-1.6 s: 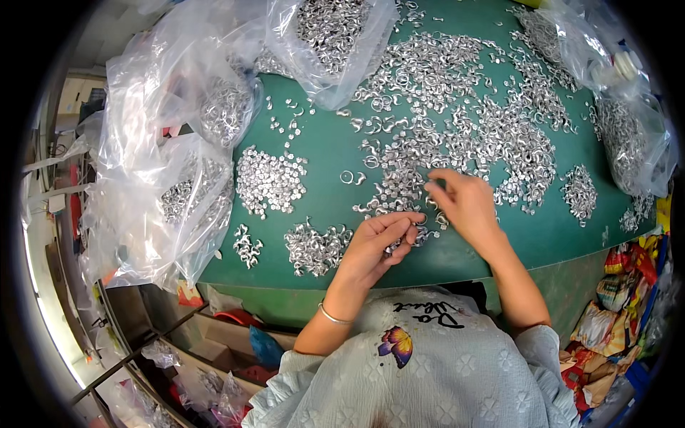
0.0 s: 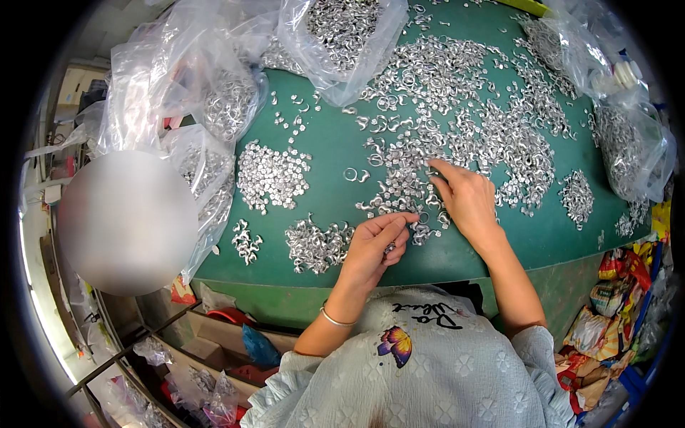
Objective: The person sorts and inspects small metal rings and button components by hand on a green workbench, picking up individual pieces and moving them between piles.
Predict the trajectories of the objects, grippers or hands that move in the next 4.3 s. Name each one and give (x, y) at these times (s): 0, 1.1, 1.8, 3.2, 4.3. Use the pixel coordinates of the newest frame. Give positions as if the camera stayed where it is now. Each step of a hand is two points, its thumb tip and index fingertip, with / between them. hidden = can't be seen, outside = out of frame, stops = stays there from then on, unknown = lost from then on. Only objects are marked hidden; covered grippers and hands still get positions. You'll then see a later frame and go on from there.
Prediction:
handful of curved silver metal parts: (390, 247) hidden (382, 247) hidden (382, 197)
right hand: (435, 179)/(434, 164) (444, 174)/(447, 171) (427, 188)/(431, 185) (433, 188)/(433, 185) (452, 169)/(430, 185)

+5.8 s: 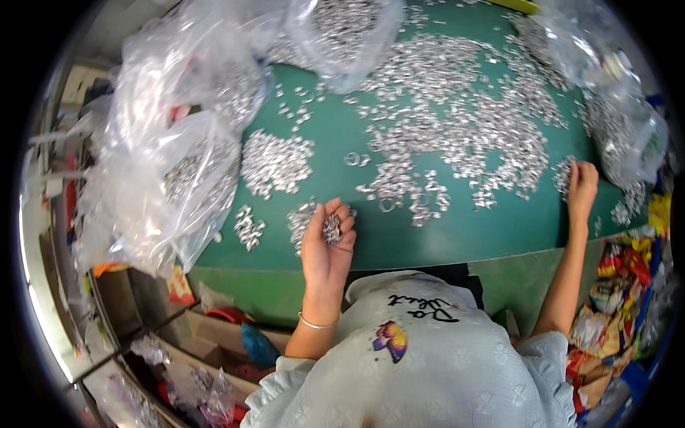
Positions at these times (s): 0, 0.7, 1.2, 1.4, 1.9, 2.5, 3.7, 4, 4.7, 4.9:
left hand: (318, 207)/(333, 201) (319, 212)/(319, 201) (349, 228)/(341, 210) (354, 228)/(349, 209) (361, 216)/(357, 190) (399, 184)/(411, 158) (433, 168)/(446, 138) (427, 158)/(439, 133) (438, 153)/(442, 140) (418, 120)/(422, 110)
right hand: (574, 163)/(577, 164) (409, 214)/(408, 201) (397, 209)/(386, 188) (414, 197)/(406, 176) (434, 179)/(430, 164) (436, 220)/(429, 197) (494, 161)/(514, 137) (439, 185)/(451, 153) (502, 169)/(506, 155) (519, 153)/(522, 142)

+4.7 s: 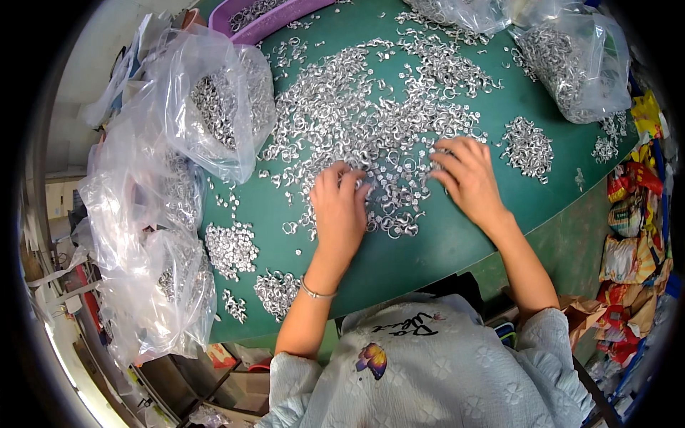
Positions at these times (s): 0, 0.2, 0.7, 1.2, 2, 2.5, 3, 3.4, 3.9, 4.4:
silver metal ring: hidden hidden hidden hidden hidden (399, 235) (399, 235) (399, 235) (399, 235) (416, 230)
large heap of loose silver metal parts: (369, 131) (365, 128) (361, 130) (356, 130) (351, 135) (353, 132) (346, 142) stops
left hand: (363, 187)/(360, 173) (331, 163)/(329, 152) (344, 189)/(339, 169) (371, 210)/(381, 182) (360, 230)/(353, 202) (338, 178)/(338, 165) (350, 240)/(346, 220) (378, 219)/(377, 203) (362, 220)/(360, 208) (371, 229)/(369, 217)
right hand: (439, 172)/(438, 156) (452, 147)/(450, 134) (434, 185)/(427, 170) (412, 218)/(398, 183) (427, 192)/(425, 177) (435, 147)/(433, 137) (416, 210)/(412, 204) (419, 205)/(419, 199) (418, 207)/(414, 196) (414, 215)/(412, 204)

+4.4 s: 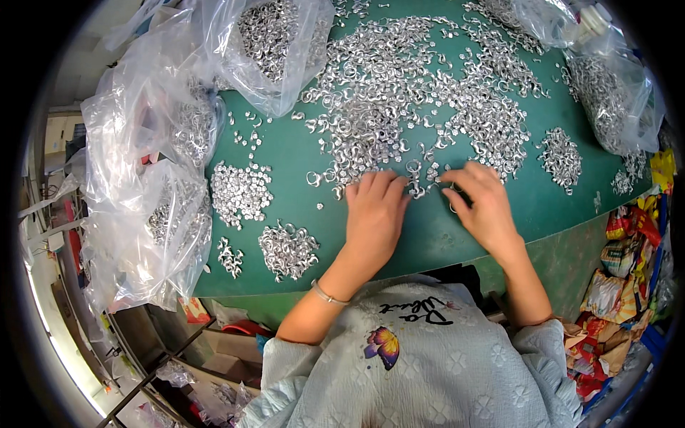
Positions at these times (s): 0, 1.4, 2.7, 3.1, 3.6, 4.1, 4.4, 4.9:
small bunch of silver metal parts: hidden (417, 186) (408, 196) (407, 192) (405, 188) (397, 203) (396, 192) (394, 173)
left hand: (403, 197)/(404, 183) (405, 185)/(420, 190) (404, 202)/(410, 177) (412, 182)/(406, 167) (396, 182)/(409, 181) (393, 190)/(406, 174) (413, 166)/(409, 148) (392, 163)/(401, 158)
right hand: (450, 192)/(451, 180) (453, 176)/(450, 174) (433, 195)/(433, 184) (447, 181)/(447, 172) (449, 179)/(433, 175) (485, 156)/(478, 155) (441, 144)/(442, 135) (438, 157)/(434, 146)

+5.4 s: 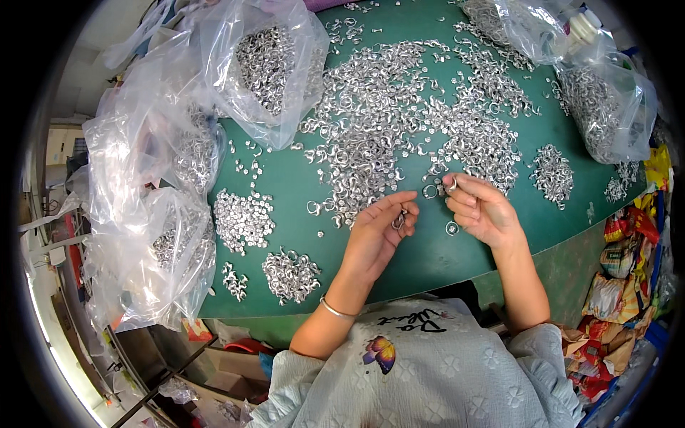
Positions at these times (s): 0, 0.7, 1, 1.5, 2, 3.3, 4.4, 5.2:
small bunch of silver metal parts: (399, 219) (419, 223) hidden hidden hidden hidden hidden hidden
left hand: (399, 206)/(414, 195) (414, 192)/(433, 200) (410, 183)/(406, 181) (401, 158)/(399, 151) (423, 186)/(419, 173) (408, 176)/(409, 169) (452, 178)/(448, 174) (461, 200)/(462, 194)
right hand: (460, 177)/(444, 179) (435, 208)/(426, 194) (430, 177)/(431, 172) (446, 157)/(444, 145) (454, 170)/(453, 161) (441, 186)/(445, 168) (504, 158)/(493, 167) (473, 174)/(456, 183)

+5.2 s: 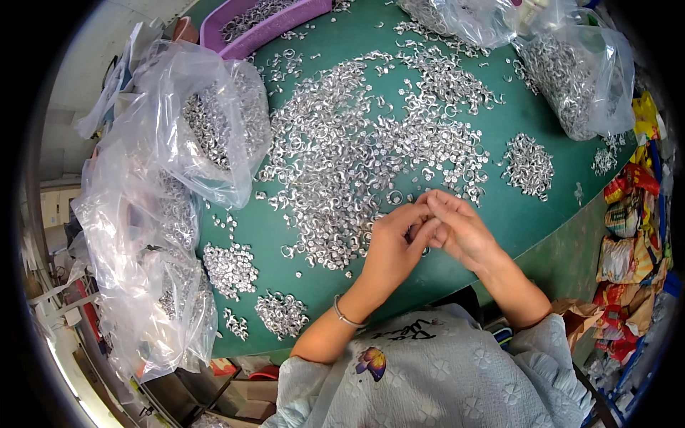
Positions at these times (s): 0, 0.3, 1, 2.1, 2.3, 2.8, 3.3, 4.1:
left hand: (427, 220)/(426, 213) (391, 180)/(387, 169) (398, 184)/(402, 184) (403, 168)/(417, 178) (402, 173)/(418, 190) (394, 166)/(395, 156) (402, 156)/(399, 138) (400, 186)/(417, 187)
right hand: (434, 192)/(418, 204) (417, 172)/(418, 162) (433, 159)/(433, 149) (424, 181)/(415, 181) (425, 189)/(418, 185) (417, 192)/(412, 166) (431, 157)/(431, 145) (418, 190)/(416, 181)

